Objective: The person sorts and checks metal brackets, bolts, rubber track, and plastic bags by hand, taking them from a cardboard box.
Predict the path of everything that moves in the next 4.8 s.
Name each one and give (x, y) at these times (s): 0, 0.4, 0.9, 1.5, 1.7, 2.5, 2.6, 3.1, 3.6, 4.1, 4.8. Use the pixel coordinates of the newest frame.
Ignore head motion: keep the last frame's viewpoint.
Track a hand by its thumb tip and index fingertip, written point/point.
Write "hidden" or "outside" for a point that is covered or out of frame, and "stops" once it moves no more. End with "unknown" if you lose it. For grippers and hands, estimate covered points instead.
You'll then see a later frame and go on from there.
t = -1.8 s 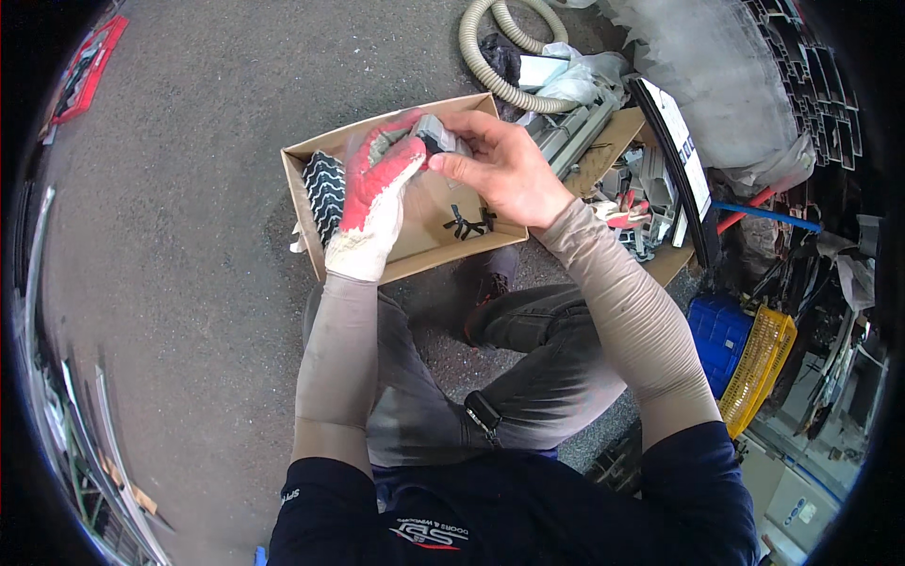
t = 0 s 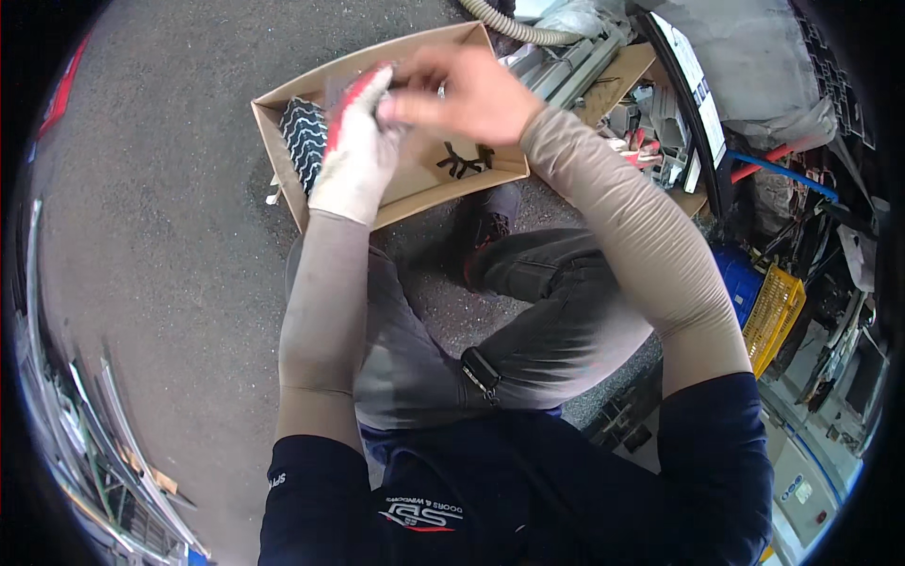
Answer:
metal corner bracket: (382, 102) (349, 86) (367, 71) (416, 55) (410, 55) (411, 57) (414, 61) (416, 72) stops
small black clip: hidden (467, 143) (447, 81) (411, 75) (405, 73) (415, 46) (417, 52) (426, 59) (424, 63) (421, 59) hidden
left hand: (373, 65)/(386, 60) (306, 79)/(327, 74) (332, 63)/(359, 55) (380, 56)/(400, 37) (378, 59)/(398, 37) (391, 60)/(404, 40) (393, 60)/(408, 39) (395, 62)/(419, 43) (408, 73)/(423, 47) stops
right hand: (405, 84)/(426, 65) (472, 150)/(473, 146) (452, 84)/(452, 75) (418, 91)/(426, 64) (413, 96)/(422, 70) (436, 64)/(429, 27) (439, 67)/(430, 36) (450, 65)/(447, 45) (447, 67)/(443, 49) (445, 65)/(441, 48) (440, 68)/(450, 44)

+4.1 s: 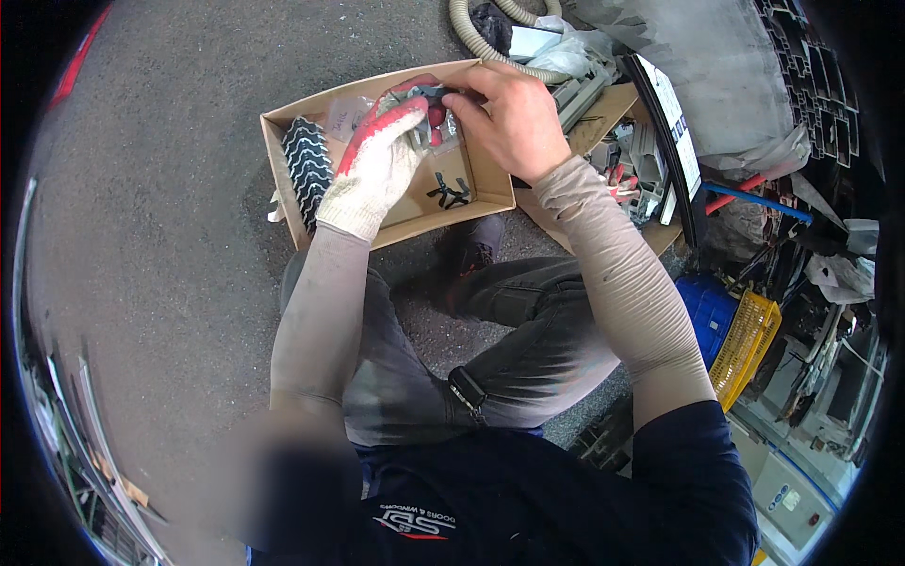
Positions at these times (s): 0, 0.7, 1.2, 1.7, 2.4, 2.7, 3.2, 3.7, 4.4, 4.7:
metal corner bracket: (424, 105) (422, 107) (430, 93) (429, 88) (369, 116) (346, 128) (345, 219) (332, 229) (329, 234) (328, 237)
left hand: (415, 104)/(432, 82) (417, 110)/(432, 88) (418, 105)/(425, 86) (415, 97)/(421, 87) (368, 102)/(374, 92) (307, 126)/(315, 111) (234, 151)/(225, 149) (215, 216)/(227, 210) (225, 202)/(230, 196) (230, 197)/(240, 188)
right hand: (454, 103)/(452, 86) (449, 105)/(459, 83) (437, 104)/(441, 84) (436, 101)/(436, 89) (379, 90)/(393, 94) (336, 143)/(344, 121) (347, 226)/(349, 213) (341, 233)/(341, 219) (332, 231)/(360, 204) (326, 235)/(354, 206)

